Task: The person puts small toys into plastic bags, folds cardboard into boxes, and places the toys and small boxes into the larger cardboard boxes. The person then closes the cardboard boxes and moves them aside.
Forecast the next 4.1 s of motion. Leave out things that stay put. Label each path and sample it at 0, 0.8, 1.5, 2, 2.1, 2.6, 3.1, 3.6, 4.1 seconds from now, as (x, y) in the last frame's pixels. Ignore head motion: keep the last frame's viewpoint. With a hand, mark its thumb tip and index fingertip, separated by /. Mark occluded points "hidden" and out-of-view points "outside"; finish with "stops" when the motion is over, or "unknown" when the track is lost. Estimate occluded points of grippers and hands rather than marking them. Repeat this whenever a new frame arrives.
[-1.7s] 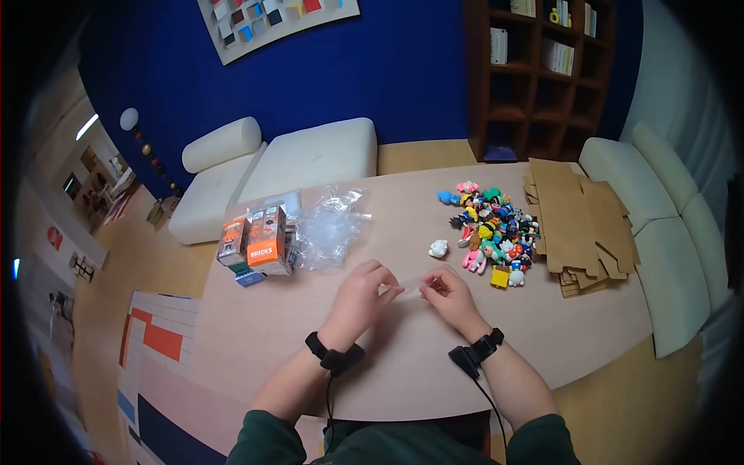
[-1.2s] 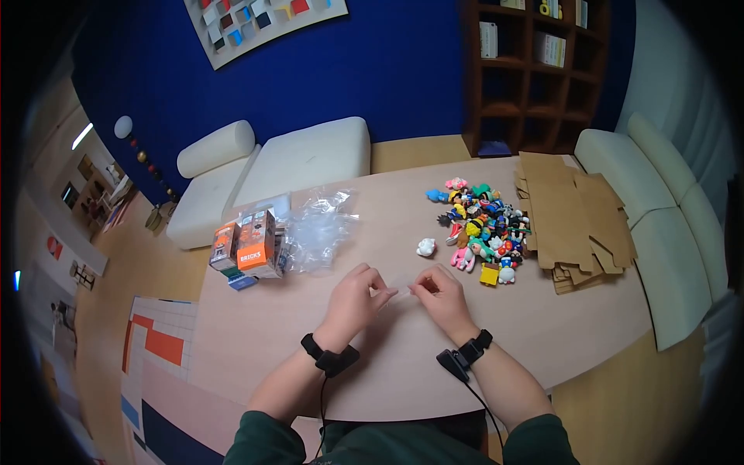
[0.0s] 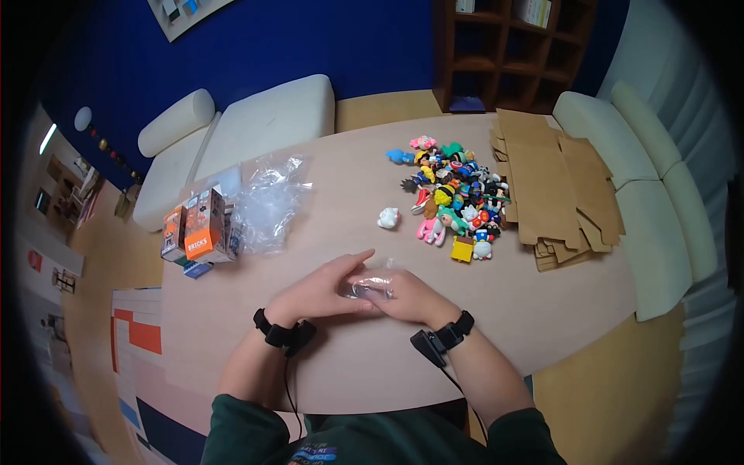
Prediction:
white toy figure: (388, 217) (382, 218) (321, 263) (327, 277) (330, 266) (343, 273) (349, 264) (345, 275) (350, 280)
small clear plastic bag: (371, 282) (306, 249) (313, 274) (322, 262) (329, 250) (349, 246) (356, 244) (348, 256) (347, 255)
left hand: (369, 304)/(373, 257) (282, 238)/(308, 229) (305, 262)/(342, 252) (306, 261)/(342, 240) (325, 270)/(348, 240) (334, 257)/(356, 256) (321, 241)/(350, 244) (328, 244)/(332, 245) (318, 233)/(323, 237)
right hand: (369, 294)/(353, 274) (386, 233)/(374, 217) (318, 259)/(323, 245) (331, 245)/(334, 232) (335, 230)/(340, 217) (365, 224)/(369, 209) (388, 226)/(382, 225) (367, 232)/(360, 233) (360, 235)/(355, 239)

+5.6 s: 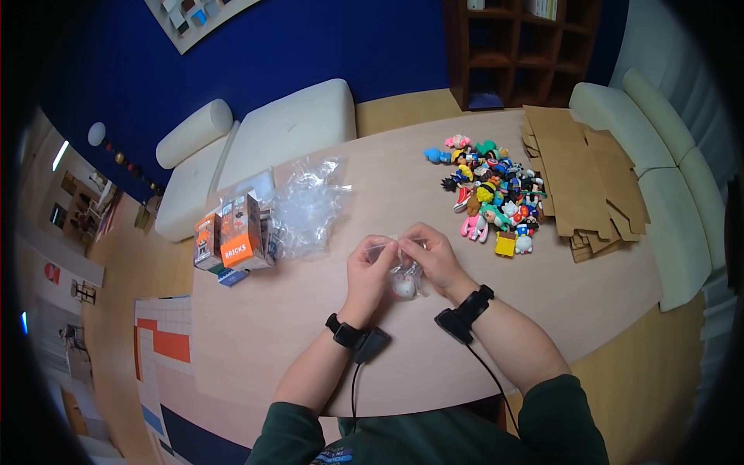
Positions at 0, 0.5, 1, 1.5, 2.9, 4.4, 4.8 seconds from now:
white toy figure: (403, 286) (389, 244) (391, 165) (391, 172) stops
small clear plastic bag: (401, 270) (386, 222) (388, 150) (386, 160) stops
small clear plastic bag: hidden hidden hidden hidden (372, 226) (375, 247) (393, 239)
left hand: (393, 246)/(391, 244) (390, 250)/(362, 218) (397, 163)/(388, 157) (384, 162)/(377, 159) (348, 226)/(354, 230) (339, 231)/(342, 228) (356, 242)/(355, 228)
right hand: (401, 243)/(401, 243) (435, 209)/(432, 204) (439, 208)/(421, 208) (434, 213)/(417, 211) (426, 213)/(412, 207) (417, 223)/(409, 214) (425, 224)/(427, 215)

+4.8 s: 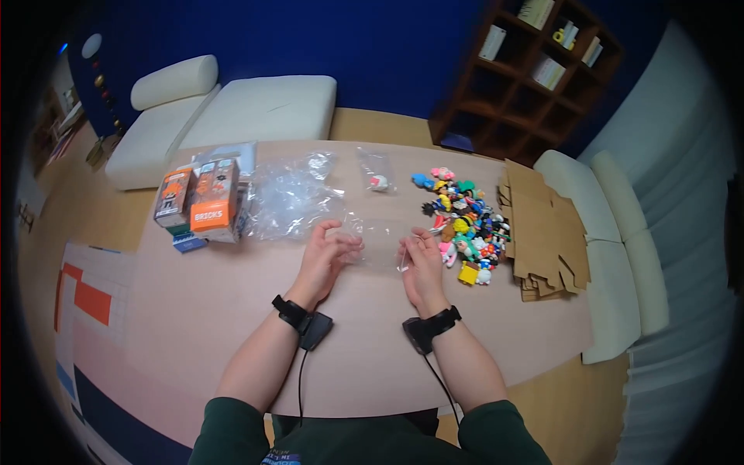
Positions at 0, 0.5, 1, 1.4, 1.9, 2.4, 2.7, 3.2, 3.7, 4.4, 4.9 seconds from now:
green toy figure: (467, 248) (467, 248) (467, 248) (467, 248) (467, 248) (467, 248) (466, 247) (422, 261) (378, 299) stops
small clear plastic bag: (377, 245) (373, 283) (362, 279) (369, 277) (379, 279) (379, 264) (360, 251) (381, 282) (380, 293) (391, 282) (381, 283)
left hand: (342, 240)/(341, 226) (378, 279)/(382, 275) (373, 269)/(370, 268) (371, 268)/(368, 261) (382, 302)/(390, 247) (387, 286)/(383, 254) (371, 263)/(372, 243) (385, 290)/(399, 272) (385, 277)/(402, 273) (385, 272)/(403, 264) (381, 260)/(380, 254)
right hand: (409, 239)/(412, 231) (393, 249)/(391, 247) (392, 258)/(394, 245) (394, 272)/(394, 256) (401, 299)/(380, 287) (435, 258)/(430, 240) (465, 258)/(475, 246) (428, 269)/(438, 250) (401, 282)/(402, 270) (408, 253)/(405, 250) (400, 260)/(396, 257)

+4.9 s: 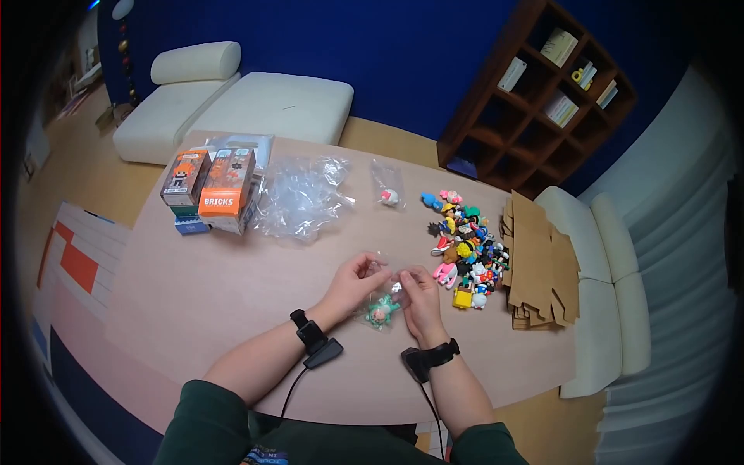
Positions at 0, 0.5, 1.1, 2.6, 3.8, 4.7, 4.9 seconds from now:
green toy figure: (381, 310) (379, 326) (382, 325) (386, 250) (370, 193) stops
small clear plastic bag: (382, 295) (376, 310) (379, 309) (385, 235) (370, 182) stops
small clear plastic bag: hidden hidden hidden hidden hidden (359, 194) (394, 272)
left hand: (387, 272)/(386, 266) (387, 276)/(385, 276) (386, 278)/(385, 281) (381, 250)/(378, 242) (328, 229)/(322, 210) (343, 203)/(340, 206) (369, 271)/(372, 274)
right hand: (404, 274)/(401, 272) (393, 280)/(393, 280) (395, 280)/(393, 279) (420, 270)/(419, 259) (396, 277)/(391, 275) (396, 278)/(392, 273) (421, 270)/(416, 262)

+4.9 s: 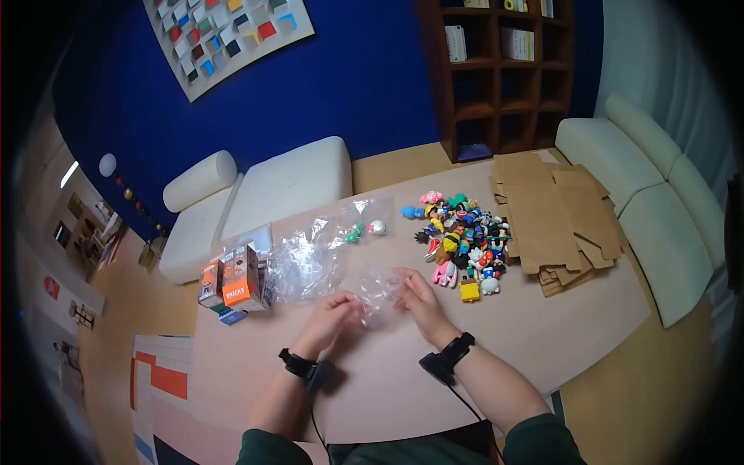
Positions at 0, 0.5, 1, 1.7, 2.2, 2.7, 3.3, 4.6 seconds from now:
small clear plastic bag: (375, 295) (378, 310) (377, 311) (374, 317) (375, 309) (368, 311) (360, 301) (377, 317)
left hand: (355, 303)/(360, 304) (363, 301)/(377, 300) (370, 309)/(379, 312) (368, 307)/(376, 311) (365, 303)/(367, 299) (359, 302)/(361, 299) (348, 301)/(351, 282) (379, 325)/(379, 303)
right hand: (395, 285)/(392, 279) (398, 290)/(397, 286) (395, 297)/(392, 292) (391, 300)/(393, 293) (392, 292)/(394, 289) (380, 298)/(383, 290) (378, 310)/(374, 300) (375, 335)/(363, 307)

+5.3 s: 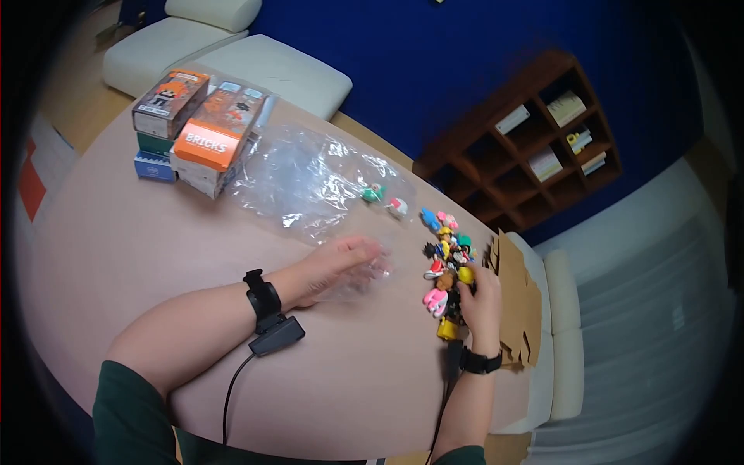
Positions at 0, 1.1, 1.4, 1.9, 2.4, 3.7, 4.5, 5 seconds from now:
yellow-haired toy figure: (466, 276) (382, 310) (388, 298) (375, 296) (357, 320) (354, 330) (366, 324) (364, 323)
small clear plastic bag: (352, 271) (385, 312) (396, 301) (391, 283) (377, 308) (374, 319) (384, 317) (384, 315)
left hand: (378, 246)/(384, 254) (399, 313)/(410, 300) (395, 313)/(406, 302) (389, 293)/(380, 281) (385, 277)/(381, 278) (383, 284)/(377, 286) (380, 279)/(381, 285) (375, 274)/(379, 283)
right hand: (463, 287)/(466, 265) (427, 300)/(430, 298) (449, 288)/(477, 265) (419, 275)/(409, 270) (394, 285)/(388, 284) (391, 288)/(389, 286) (404, 283)/(396, 286) (409, 283)/(401, 283)

